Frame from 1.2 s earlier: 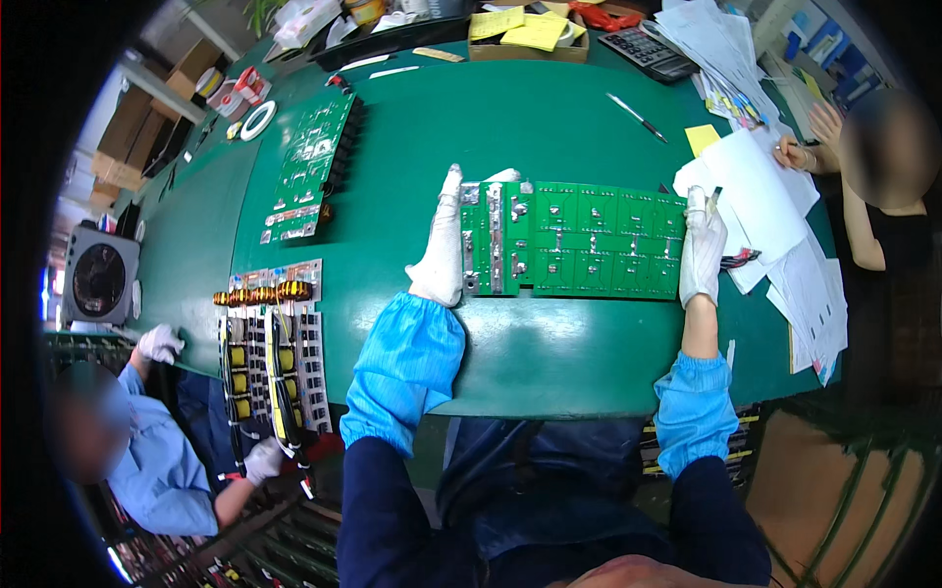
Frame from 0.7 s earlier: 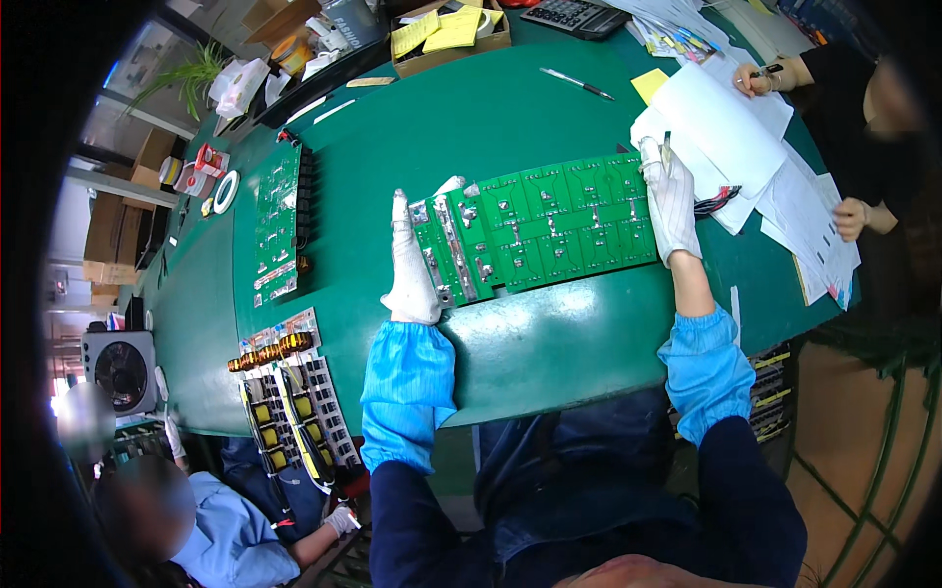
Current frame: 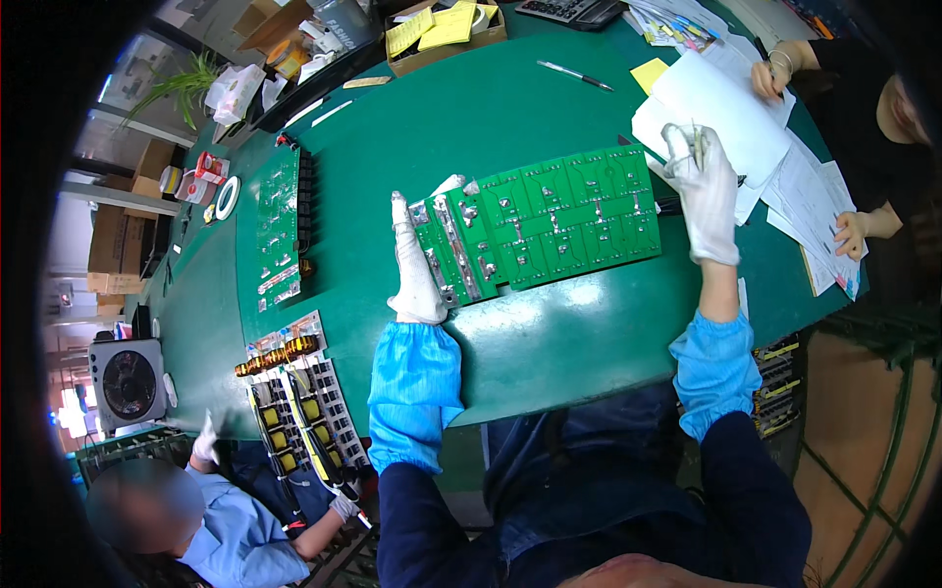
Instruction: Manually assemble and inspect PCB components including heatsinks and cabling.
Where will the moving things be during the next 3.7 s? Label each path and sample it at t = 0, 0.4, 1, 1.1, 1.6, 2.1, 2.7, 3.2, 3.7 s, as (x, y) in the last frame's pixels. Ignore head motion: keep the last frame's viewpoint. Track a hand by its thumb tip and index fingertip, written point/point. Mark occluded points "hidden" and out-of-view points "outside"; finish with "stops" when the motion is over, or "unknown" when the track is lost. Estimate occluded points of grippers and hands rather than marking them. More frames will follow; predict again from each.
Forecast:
small scraper blade: (698, 144) (583, 223) (575, 238) (572, 241) (583, 241) (586, 242) (583, 252) (576, 237) (573, 239)
right hand: (667, 134)/(678, 136) (604, 226)/(600, 206) (598, 240)/(586, 228) (595, 243)/(587, 233) (603, 240)/(601, 233) (606, 240)/(601, 233) (599, 247)/(597, 236) (597, 234)/(593, 229) (600, 238)/(583, 230)

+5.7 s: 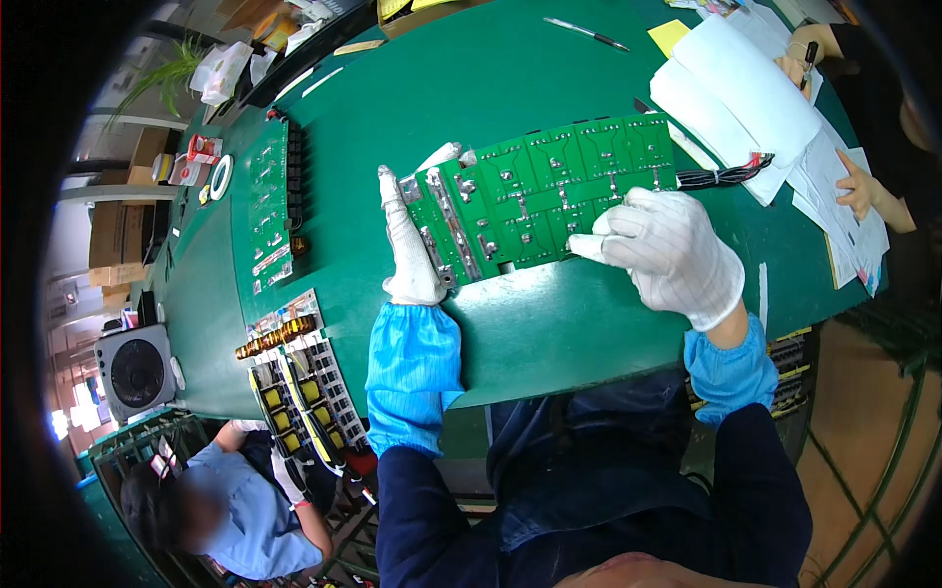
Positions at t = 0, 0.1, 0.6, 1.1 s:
small scraper blade: (573, 247) (583, 236) (611, 197) (604, 202)
right hand: (623, 247)/(592, 245) (632, 235)/(600, 229) (658, 200)/(636, 184) (653, 200)/(624, 188)

